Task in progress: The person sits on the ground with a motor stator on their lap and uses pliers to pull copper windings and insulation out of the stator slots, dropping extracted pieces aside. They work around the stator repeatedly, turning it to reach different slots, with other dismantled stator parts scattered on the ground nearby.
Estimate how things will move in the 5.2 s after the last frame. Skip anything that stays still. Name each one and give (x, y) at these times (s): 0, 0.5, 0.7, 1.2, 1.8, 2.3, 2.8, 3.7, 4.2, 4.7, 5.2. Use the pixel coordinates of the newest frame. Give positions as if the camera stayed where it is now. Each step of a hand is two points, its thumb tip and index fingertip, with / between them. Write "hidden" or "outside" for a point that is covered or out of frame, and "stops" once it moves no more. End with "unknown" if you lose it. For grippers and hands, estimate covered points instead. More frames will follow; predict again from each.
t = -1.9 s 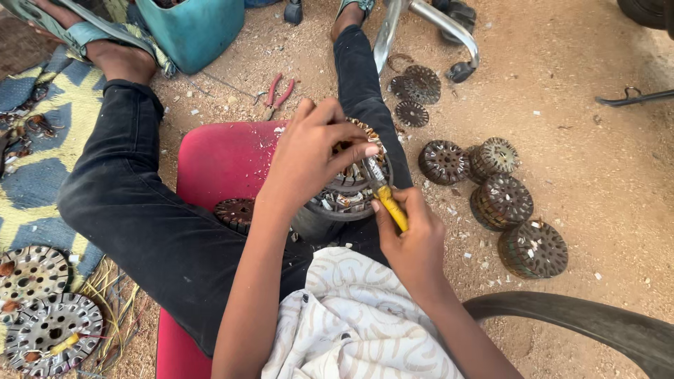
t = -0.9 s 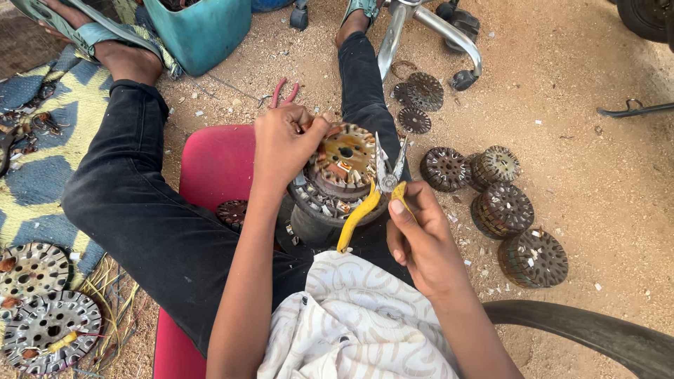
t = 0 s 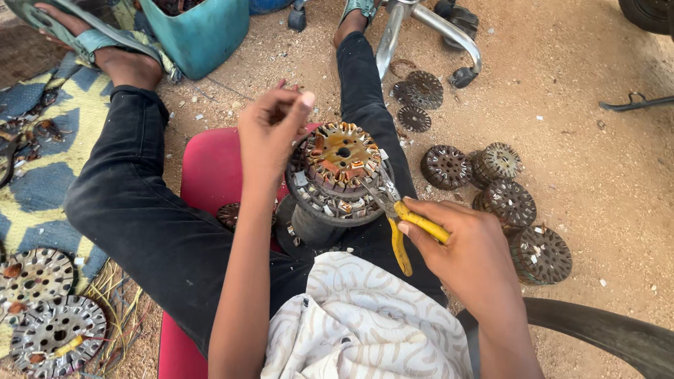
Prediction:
yellow-handled pliers: (397, 213) (384, 212) (383, 199) (365, 187) (371, 195) (387, 214) (397, 203) (396, 185) (402, 182) (393, 198) (381, 197)
bunch of copper winding pieces: (274, 114) hidden hidden hidden hidden (354, 180) (295, 133) (290, 137) (273, 138) (295, 146) (321, 156)
left hand: (308, 99)/(304, 101) (343, 119)/(328, 117) (341, 120)/(329, 122) (339, 118)/(330, 120) (349, 124)/(332, 123) (396, 217)/(390, 177) (330, 128)/(327, 113) (322, 136)/(308, 135) (306, 131)/(286, 140) (344, 120)/(320, 120) (337, 112)/(316, 116)
right hand: (403, 225)/(408, 200) (386, 226)/(391, 206) (391, 221)/(395, 202) (370, 205)/(376, 186) (366, 219)/(382, 198) (373, 230)/(392, 214) (401, 218)/(400, 208) (396, 196)/(398, 188) (401, 196)/(405, 174) (400, 214)/(403, 187) (375, 210)/(390, 197)

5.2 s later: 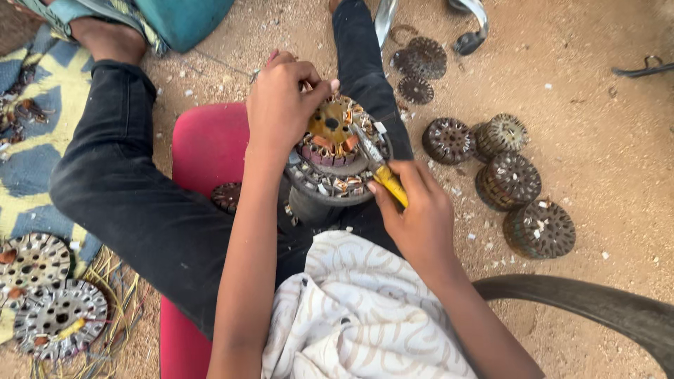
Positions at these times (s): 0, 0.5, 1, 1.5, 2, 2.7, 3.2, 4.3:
yellow-handled pliers: (381, 172) (391, 185) (361, 196) (359, 192) (389, 182) (370, 165) (402, 176) (441, 173)
bunch of copper winding pieces: (316, 129) (347, 141) (267, 95) hidden hidden hidden hidden (260, 104)
left hand: (333, 81)/(311, 87) (382, 154)/(367, 133) (301, 79)/(292, 80) (323, 102)/(310, 95) (314, 101)/(288, 106) (330, 89)/(310, 93) (346, 91)/(334, 82) (207, 64)/(260, 71)
right hand: (375, 185)/(391, 172) (377, 198)/(390, 185) (366, 213)/(366, 182) (370, 211)/(366, 181) (400, 199)/(395, 172) (371, 184)/(380, 163) (386, 186)/(399, 180) (435, 181)/(429, 180)

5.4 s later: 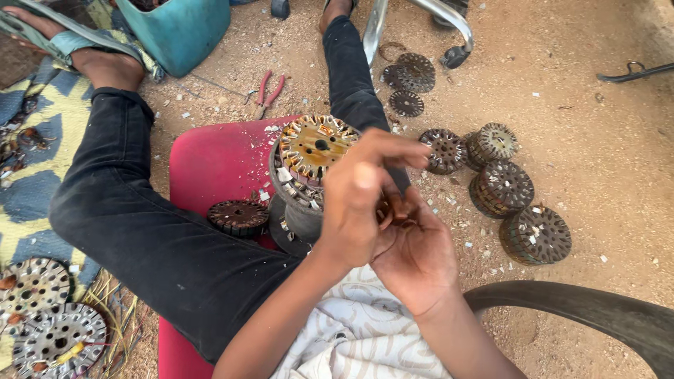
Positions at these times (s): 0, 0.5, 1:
left hand: (352, 167)/(409, 153) (133, 113)/(192, 103) (140, 111)/(190, 105)

